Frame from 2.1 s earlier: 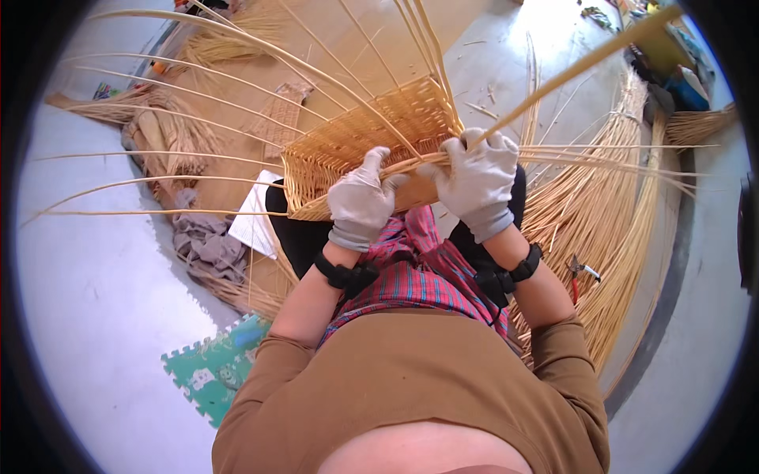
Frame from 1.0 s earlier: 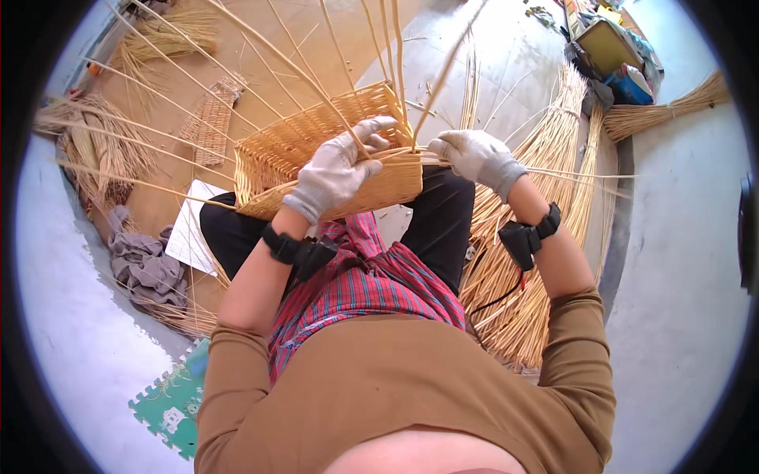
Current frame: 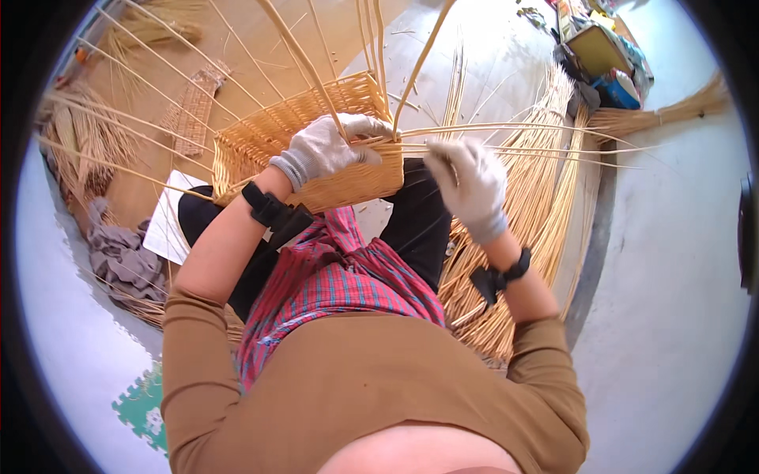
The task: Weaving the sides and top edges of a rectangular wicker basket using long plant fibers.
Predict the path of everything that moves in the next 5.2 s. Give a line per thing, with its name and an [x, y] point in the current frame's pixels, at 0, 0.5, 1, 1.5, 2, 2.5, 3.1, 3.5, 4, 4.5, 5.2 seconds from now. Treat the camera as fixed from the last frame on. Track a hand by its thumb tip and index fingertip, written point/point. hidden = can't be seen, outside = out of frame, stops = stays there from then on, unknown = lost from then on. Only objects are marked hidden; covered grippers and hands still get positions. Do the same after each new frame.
rectangular wicker basket: [308, 145] [303, 147] [299, 147] [300, 151] [299, 152] [305, 150] [300, 152] [302, 146] [302, 146] [300, 170] [306, 167]
left hand: [375, 160]/[387, 135] [393, 157]/[392, 139] [397, 146]/[389, 134] [395, 147]/[386, 137] [393, 154]/[391, 125] [397, 162]/[407, 123] [377, 174]/[389, 151] [382, 179]/[397, 145] [374, 173]/[400, 150] [384, 219]/[398, 204] [386, 212]/[407, 200]
right hand: [431, 155]/[436, 145] [435, 157]/[424, 171] [427, 177]/[427, 167] [395, 109]/[399, 109] [375, 86]/[345, 79] [442, 131]/[444, 133] [471, 101]/[472, 109] [486, 132]/[485, 132] [442, 107]/[431, 86] [425, 122]/[409, 139] [480, 138]/[486, 138]

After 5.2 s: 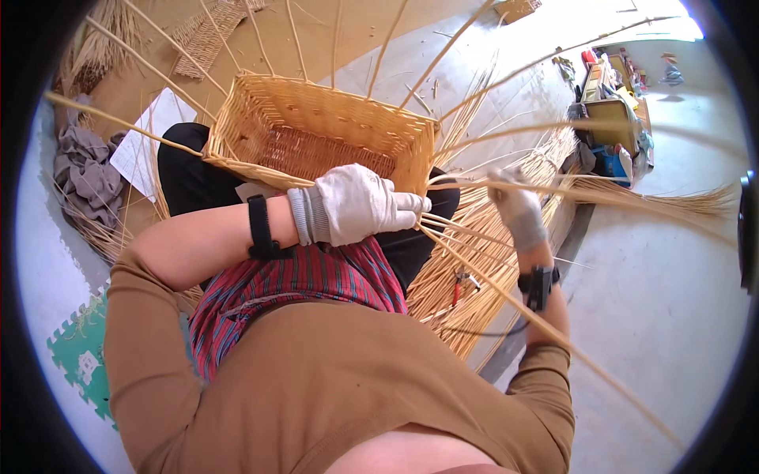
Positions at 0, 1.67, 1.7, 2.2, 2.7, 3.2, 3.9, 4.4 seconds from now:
rectangular wicker basket: [320, 145] [353, 146] [354, 148] [349, 146] [350, 153] [353, 155] [346, 155] [346, 152]
left hand: [389, 221]/[411, 215] [390, 203]/[396, 188] [391, 204]/[396, 189] [393, 201]/[394, 183] [392, 214]/[392, 197] [396, 217]/[417, 182] [368, 227]/[383, 209] [374, 213]/[386, 206]
right hand: [492, 175]/[497, 177] [425, 112]/[423, 113] [429, 112]/[427, 111] [492, 207]/[498, 199] [431, 107]/[417, 94] [417, 115]/[410, 67] [397, 182]/[404, 143] [381, 198]/[405, 181]

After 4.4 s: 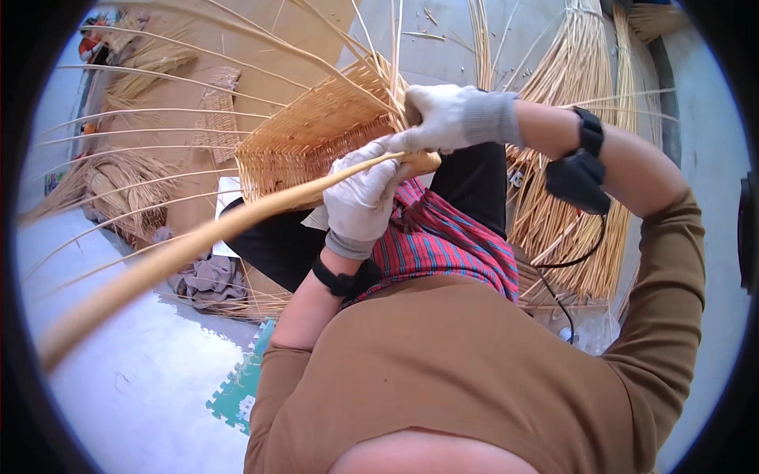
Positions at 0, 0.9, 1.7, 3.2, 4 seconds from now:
rectangular wicker basket: [330, 135] [319, 150] [322, 165] stops
left hand: [396, 166]/[396, 154] [392, 158]/[389, 148] [402, 144]/[395, 142] [400, 143]/[397, 113] [403, 149]/[377, 115]
right hand: [388, 150]/[416, 117] [377, 123]/[406, 126] [365, 43]/[344, 25] [401, 107]/[401, 75] [417, 103]/[394, 87]

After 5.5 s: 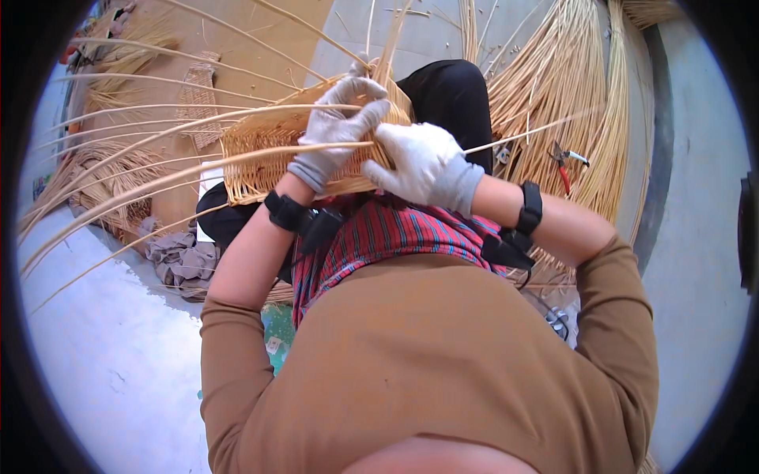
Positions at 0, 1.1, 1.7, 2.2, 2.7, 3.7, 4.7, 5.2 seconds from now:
rectangular wicker basket: [315, 140] [298, 156] [300, 157] [297, 152] [290, 159] [297, 162] [346, 101] [310, 73]
left hand: [384, 107]/[381, 104] [360, 95]/[373, 84] [377, 116]/[387, 115] [395, 107]/[382, 81] [358, 103]/[341, 90] [359, 74]/[367, 70] [344, 195]/[366, 208] [289, 91]/[278, 83]
right hand: [364, 169]/[387, 151] [351, 115]/[339, 128] [329, 83]/[315, 49] [363, 37]/[397, 4] [382, 127]/[381, 114] [278, 10]/[260, 12] [435, 37]/[430, 48] [359, 12]/[356, 21]

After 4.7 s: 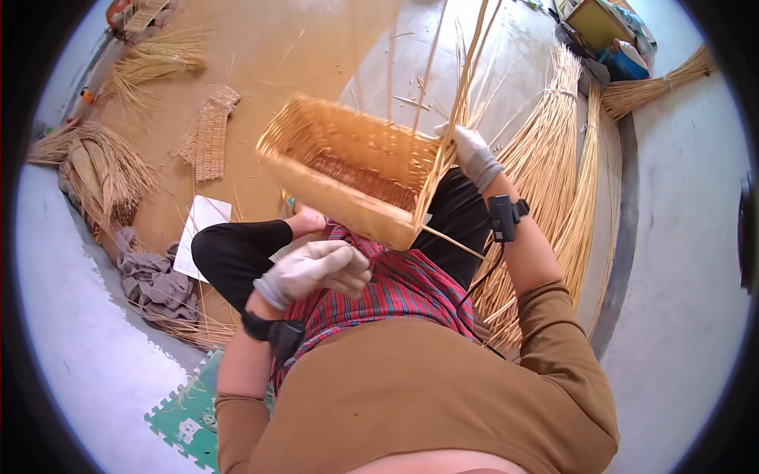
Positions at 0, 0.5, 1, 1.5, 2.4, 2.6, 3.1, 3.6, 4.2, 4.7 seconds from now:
rectangular wicker basket: [353, 168] [334, 135] [320, 135] [319, 134] [315, 139] stops
left hand: [347, 249]/[361, 266] [318, 147]/[305, 136] [244, 255]/[228, 217] [336, 158]/[327, 159] [342, 179]/[351, 159] [338, 188]/[353, 162] [357, 182]/[354, 163] [360, 170]/[355, 162] [368, 169]/[356, 154] [366, 175]/[357, 159]
right hand: [441, 126]/[434, 135] [386, 92]/[381, 98] [368, 106]/[361, 111] [381, 127]/[378, 128] [367, 149]/[358, 143] [375, 177]/[369, 172] [400, 168]/[393, 191] [413, 187]/[397, 204] [386, 180]/[372, 166] [369, 142]/[362, 128]

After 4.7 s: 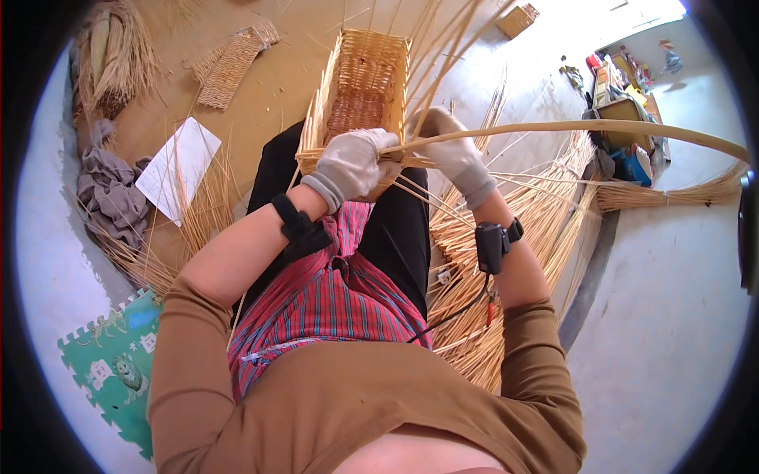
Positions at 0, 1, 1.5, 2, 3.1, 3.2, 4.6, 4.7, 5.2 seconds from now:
left hand: [398, 172]/[396, 152] [396, 175]/[407, 149] [379, 182]/[393, 159] [379, 182]/[388, 165] [373, 190]/[403, 166] [373, 189]/[402, 166] [379, 179]/[385, 169] [376, 178]/[385, 169] [375, 174]/[383, 163]
right hand: [412, 141]/[410, 124] [426, 154]/[421, 161] [448, 219]/[442, 214] [463, 136]/[457, 133] [466, 160]/[463, 158] [465, 156]/[464, 151] [419, 100]/[423, 98] [415, 109]/[423, 103] [391, 115]/[397, 112]

